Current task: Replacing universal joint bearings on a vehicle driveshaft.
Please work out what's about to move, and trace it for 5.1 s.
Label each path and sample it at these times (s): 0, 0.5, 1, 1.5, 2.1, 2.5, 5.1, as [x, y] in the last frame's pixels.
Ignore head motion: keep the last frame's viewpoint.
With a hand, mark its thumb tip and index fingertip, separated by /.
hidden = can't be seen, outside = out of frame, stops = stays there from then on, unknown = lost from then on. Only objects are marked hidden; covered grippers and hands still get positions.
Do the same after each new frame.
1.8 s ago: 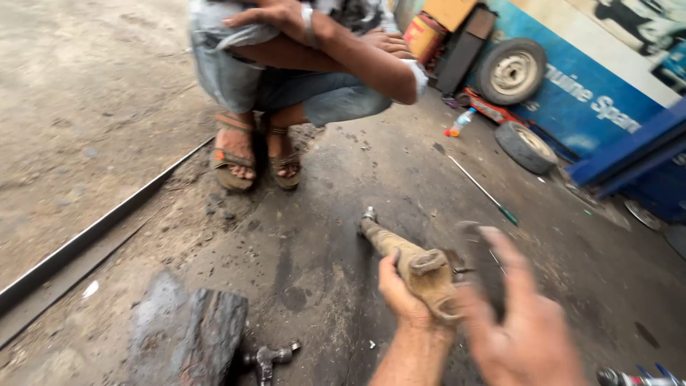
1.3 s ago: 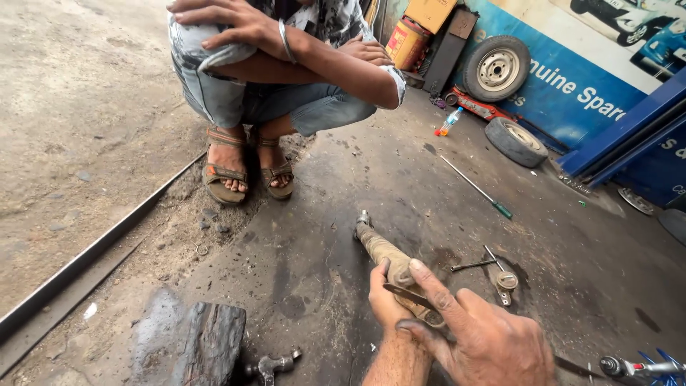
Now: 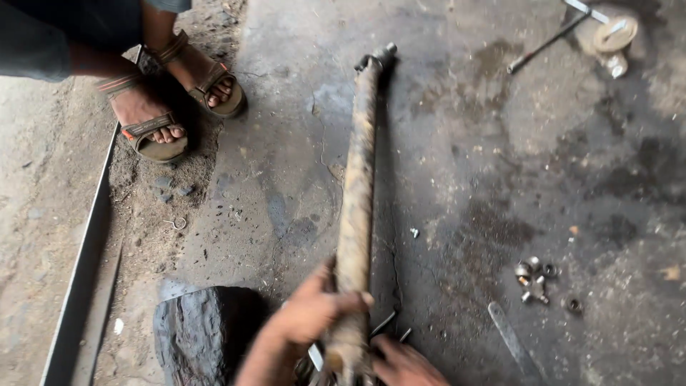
rusty driveshaft: [357, 209] [380, 195] [393, 182] [410, 159] [450, 159] [436, 163] [420, 177]
black rag: hidden [408, 323] [439, 302] [476, 278] [430, 281] hidden hidden
left hand: [368, 309]/[336, 266] [413, 288]/[393, 284] [410, 196]/[442, 201] [444, 179]/[476, 194] [508, 176]/[500, 203] [506, 192]/[489, 203] [471, 200]/[469, 209]
right hand: [378, 380]/[373, 362] [430, 334]/[422, 307] [532, 359]/[518, 345] [466, 298]/[472, 272] [494, 307]/[487, 285] [525, 336]/[529, 316] unknown

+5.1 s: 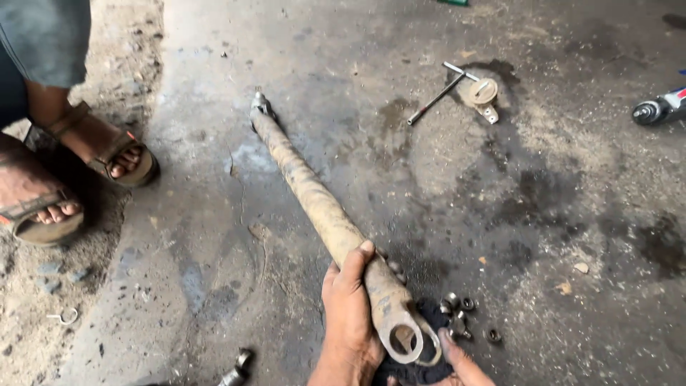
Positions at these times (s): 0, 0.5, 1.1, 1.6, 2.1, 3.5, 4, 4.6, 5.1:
rusty driveshaft: [327, 220] [319, 216] [297, 217] [297, 223] [298, 251] [292, 215] stops
black rag: hidden [416, 345] [451, 353] [387, 340] [361, 344] outside outside hidden hidden
yellow cardboard parts box: hidden hidden hidden hidden hidden outside outside [433, 347] [324, 369]
left hand: [366, 243]/[368, 250] [364, 251]/[364, 255] [332, 282]/[313, 271] [332, 288]/[311, 274] [368, 351]/[368, 323] unknown

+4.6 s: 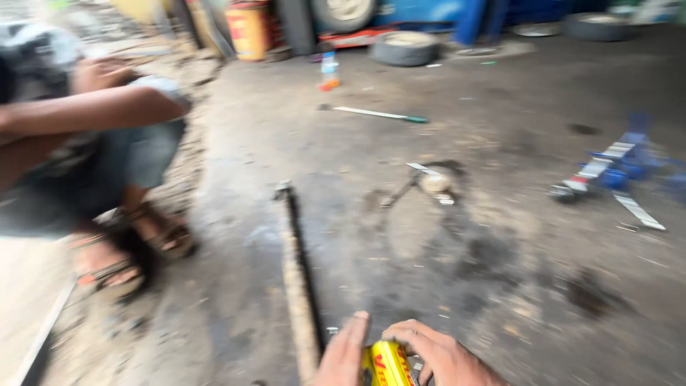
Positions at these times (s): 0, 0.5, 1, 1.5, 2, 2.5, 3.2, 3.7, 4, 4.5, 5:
yellow cardboard parts box: [388, 365] outside outside outside outside outside [330, 382] [328, 374] stops
yellow and silver plastic parts pouch: hidden hidden hidden hidden hidden hidden [360, 375] [351, 379] outside outside outside
left hand: [359, 366]/[360, 330] outside/[285, 373] outside/[275, 384] outside [347, 385]/[346, 359] outside/[309, 362] [326, 365]/[329, 359] outside outside outside/[330, 385] outside
right hand: [407, 380]/[389, 336] outside/[321, 366] outside/[310, 380] outside unknown

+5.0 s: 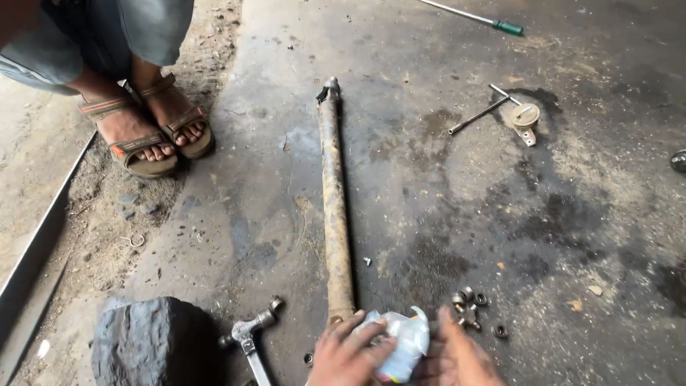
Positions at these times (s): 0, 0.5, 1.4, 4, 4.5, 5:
flat metal blade: hidden hidden hidden hidden [401, 366] [423, 348]
yellow and silver plastic parts pouch: [399, 343] [411, 349] [406, 365] [353, 357] [370, 353] [371, 336]
left hand: [386, 361]/[381, 343] [352, 337]/[353, 323] [388, 351]/[386, 343] [343, 331]/[338, 324] [359, 333]/[357, 320] [369, 300]/[366, 287]
right hand: [444, 322]/[420, 332] [437, 341]/[427, 333] [418, 334]/[412, 334] unknown

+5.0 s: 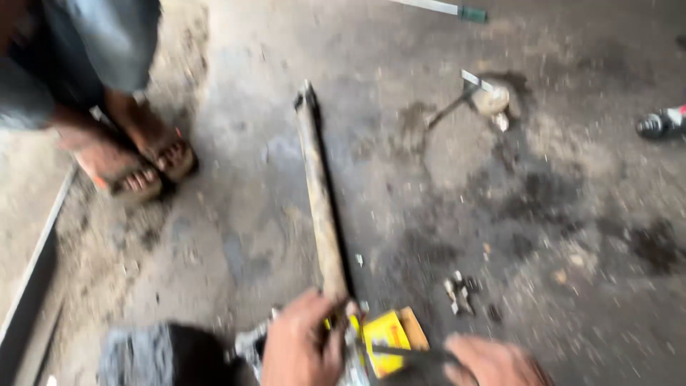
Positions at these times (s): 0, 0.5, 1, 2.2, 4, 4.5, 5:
flat metal blade: [416, 355] [421, 300] [403, 299] [467, 297] [444, 298] [438, 306] [421, 319]
yellow and silver plastic parts pouch: [354, 354] [363, 356] [378, 354] [389, 361] [398, 346] [395, 353] [391, 341]
left hand: [347, 318]/[344, 306] [345, 307]/[340, 308] [368, 349]/[336, 343] [402, 377]/[403, 359] [421, 373]/[409, 362] unknown
right hand: [453, 374]/[457, 349] [400, 363]/[394, 349] [385, 357]/[388, 346] [424, 352]/[427, 349] [424, 357]/[426, 351] [433, 347]/[439, 342] [424, 353]/[427, 337]

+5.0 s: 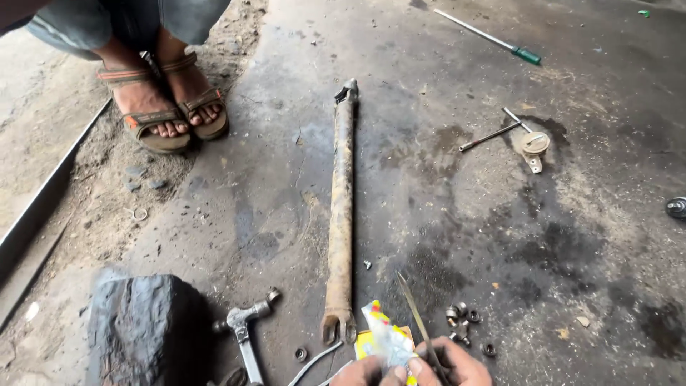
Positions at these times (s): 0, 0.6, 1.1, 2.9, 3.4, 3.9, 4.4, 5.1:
flat metal blade: [420, 327] [437, 362] hidden hidden hidden outside outside outside
yellow and silver plastic parts pouch: [388, 341] [401, 348] outside [435, 367] [439, 368] [439, 367] [438, 365] [442, 361]
left hand: [397, 372]/[400, 362] [383, 342]/[380, 332] unknown
right hand: [416, 361]/[422, 346] [432, 353]/[435, 338] outside unknown

